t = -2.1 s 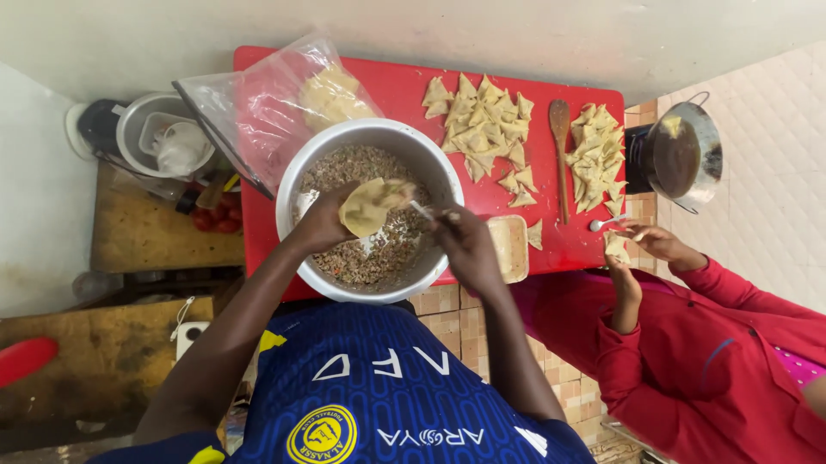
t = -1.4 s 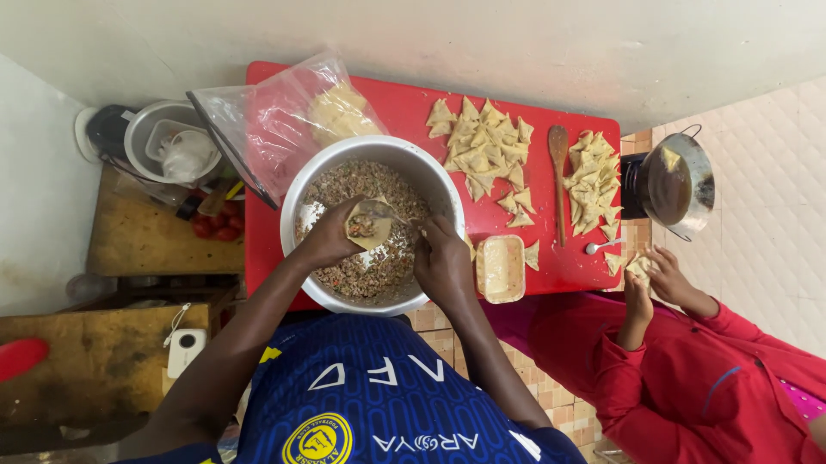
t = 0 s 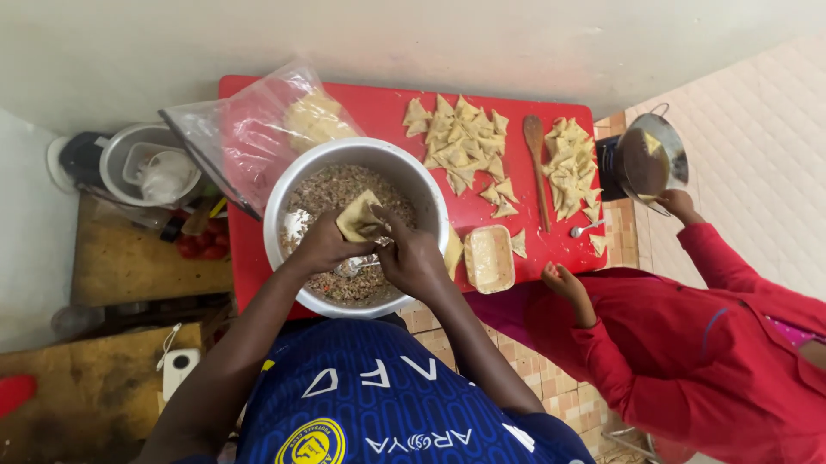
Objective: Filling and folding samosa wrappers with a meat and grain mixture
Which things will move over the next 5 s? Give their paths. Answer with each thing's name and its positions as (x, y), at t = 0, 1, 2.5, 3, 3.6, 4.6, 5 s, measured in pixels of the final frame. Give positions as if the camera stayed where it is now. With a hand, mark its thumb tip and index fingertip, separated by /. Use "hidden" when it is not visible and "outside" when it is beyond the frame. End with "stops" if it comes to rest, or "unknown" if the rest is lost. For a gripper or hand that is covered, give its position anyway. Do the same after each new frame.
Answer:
samosa wrapper: (359, 217) (422, 248) (448, 224) (483, 249) hidden (450, 189) (450, 189)
left hand: (380, 249)/(374, 230) (423, 248)/(422, 239) (441, 225)/(439, 210) (486, 264)/(489, 252) (481, 211)/(481, 194) (433, 239)/(438, 228) (443, 253)/(446, 240)
right hand: (385, 249)/(375, 210) (437, 254)/(453, 236) (443, 244)/(460, 232) (481, 257)/(497, 241) (446, 261)/(446, 245) (441, 269)/(437, 245) (449, 255)/(446, 246)

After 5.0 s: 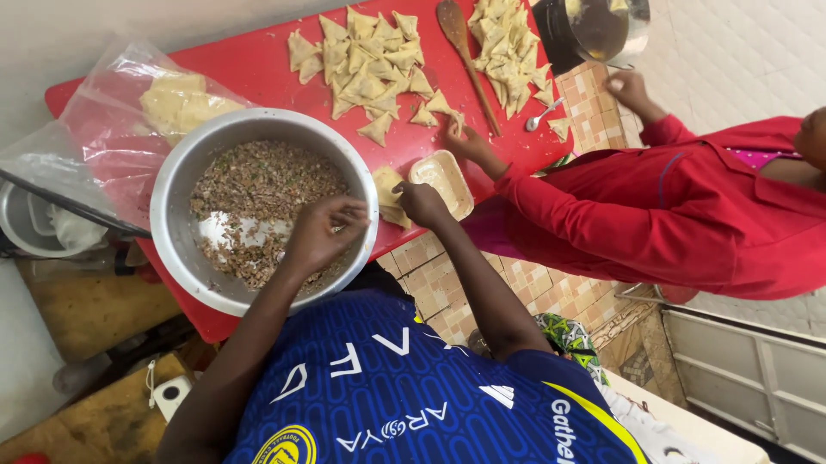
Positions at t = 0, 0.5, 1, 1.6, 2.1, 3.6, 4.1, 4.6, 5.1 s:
metal filling spoon: hidden (315, 240) (315, 240) hidden hidden (275, 207) (285, 235) hidden hidden
samosa wrapper: hidden (388, 185) (401, 125) (338, 199) (296, 238) (240, 229) (256, 233) (251, 246) (249, 241)
left hand: (368, 222)/(368, 204) (410, 281)/(410, 257) (416, 209)/(407, 166) (342, 204)/(319, 173) (315, 273)/(299, 206) (267, 243)/(238, 202) (278, 250)/(254, 210) (277, 273)/(243, 226) (293, 261)/(280, 247)
right hand: (402, 201)/(396, 192) (398, 200)/(392, 189) (408, 158)/(405, 151) (349, 194)/(350, 165) (285, 202)/(292, 193) (290, 217)/(291, 211) (295, 244)/(298, 236) (261, 235)/(255, 206) (282, 252)/(261, 238)

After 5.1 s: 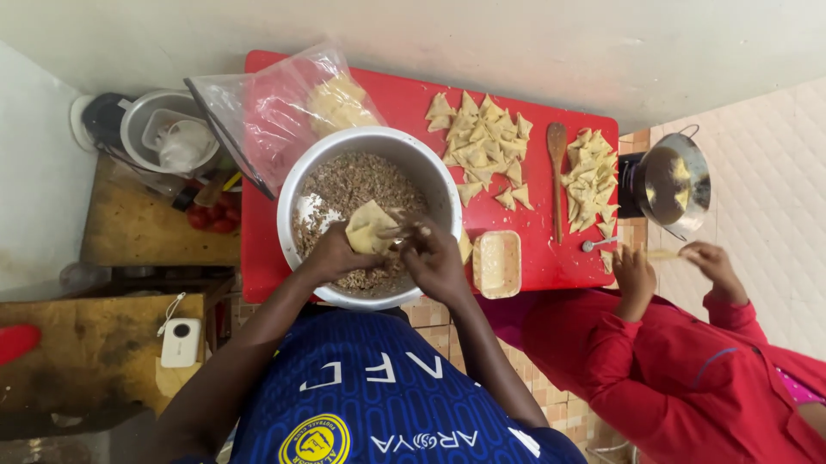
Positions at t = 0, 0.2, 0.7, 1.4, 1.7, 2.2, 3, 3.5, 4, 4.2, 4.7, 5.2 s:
samosa wrapper: (369, 228) (371, 225) (384, 240) (427, 251) (417, 237) (417, 237) (423, 216) (474, 250) (480, 203) (482, 186) (466, 190) (466, 190)
samosa wrapper: hidden hidden hidden hidden hidden hidden hidden hidden hidden (459, 240) (491, 205) (437, 234)
left hand: (386, 261)/(378, 245) (390, 258)/(386, 242) (397, 257)/(408, 247) (439, 242)/(440, 235) (437, 237)/(436, 225) (444, 238)/(446, 225) (428, 213)/(428, 197) (481, 262)/(476, 248) (481, 204)/(481, 187) (504, 198)/(508, 180) (469, 225)/(462, 198) (423, 236)/(428, 202)
right hand: (400, 248)/(394, 229) (400, 256)/(384, 223) (396, 244)/(406, 231) (455, 255)/(470, 246) (478, 297)/(485, 283) (475, 280)/(494, 284) (436, 248)/(449, 251) (483, 267)/(505, 251) (460, 272)/(467, 254) (454, 264)/(459, 246) (481, 222)/(493, 212) (434, 238)/(445, 219)

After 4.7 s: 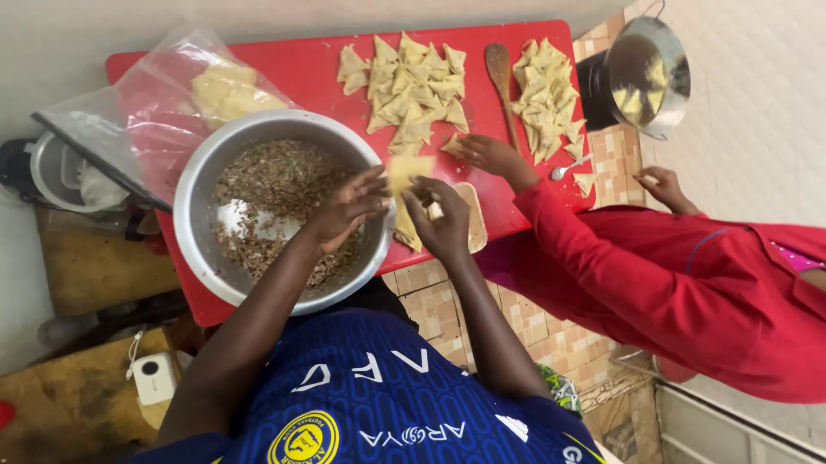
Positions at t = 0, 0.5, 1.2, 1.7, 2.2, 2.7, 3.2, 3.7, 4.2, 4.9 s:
metal filling spoon: hidden hidden hidden (303, 237) (309, 234) (302, 209) (296, 210) hidden hidden hidden
samosa wrapper: (408, 171) (357, 218) (244, 250) (220, 239) (238, 223) (289, 215) (262, 218) (287, 231) (294, 216) (306, 230)
left hand: (387, 201)/(381, 168) (340, 226)/(336, 186) (238, 321)/(228, 225) (222, 285)/(194, 220) (252, 256)/(225, 198) (292, 245)/(275, 188) (264, 255)/(246, 196) (301, 258)/(292, 213) (315, 251)/(311, 229) (324, 246)/(338, 219)
right hand: (402, 193)/(410, 179) (351, 225)/(358, 201) (323, 248)/(330, 236) (317, 236)/(318, 230) (341, 238)/(344, 232) (325, 226)/(328, 216) (323, 216)/(324, 220) (275, 200)/(291, 181) (316, 246)/(290, 207) (325, 245)/(321, 227)

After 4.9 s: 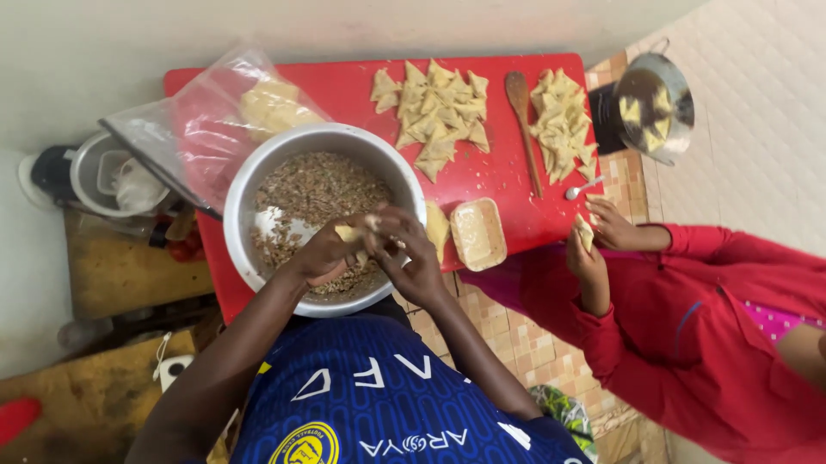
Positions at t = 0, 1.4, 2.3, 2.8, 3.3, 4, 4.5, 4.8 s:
samosa wrapper: (354, 232) (419, 239) (454, 246) (450, 204) (447, 169) (447, 169) (447, 169) hidden
samosa wrapper: hidden hidden hidden hidden (435, 219) (400, 220) (360, 242) (300, 229)
left hand: (373, 246)/(384, 222) (419, 254)/(421, 222) (448, 247)/(446, 228) (468, 199)/(468, 180) (426, 215)/(427, 200) (395, 247)/(387, 193) (360, 305)/(355, 211) (305, 265)/(289, 212)
right hand: (373, 246)/(371, 229) (481, 243)/(502, 236) (448, 250)/(469, 231) (433, 248)/(437, 231) (452, 207)/(453, 197) (405, 227)/(415, 207) (366, 192)/(367, 181) (329, 242)/(321, 229)

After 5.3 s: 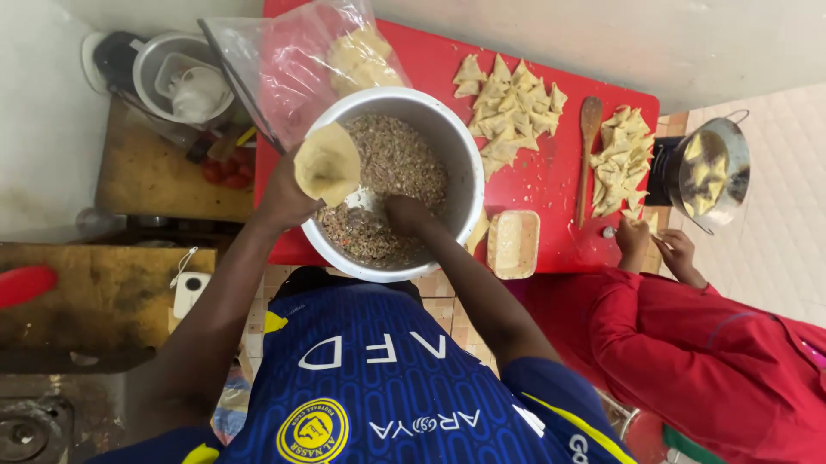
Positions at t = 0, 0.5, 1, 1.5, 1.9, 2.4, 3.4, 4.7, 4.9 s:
metal filling spoon: (372, 204) (392, 209) (437, 177) (418, 181) hidden hidden hidden (382, 220) (382, 220)
samosa wrapper: (328, 165) (347, 157) (391, 175) (359, 159) (386, 178) (394, 172) (467, 218) (480, 231) (491, 231)
left hand: (344, 196)/(329, 149) (361, 191)/(348, 138) (393, 206)/(383, 147) (377, 180)/(368, 143) (397, 214)/(392, 173) (409, 213)/(406, 180) (479, 174)/(502, 179) (471, 242)/(479, 216) (480, 253)/(491, 213)
right hand: (389, 218)/(388, 212) (417, 221)/(417, 219) (437, 191)/(436, 187) (435, 194)/(436, 201) (410, 178)/(426, 152) (422, 210)/(414, 183) (472, 222)/(491, 201) (542, 249)/(565, 248) (505, 265)/(534, 229)

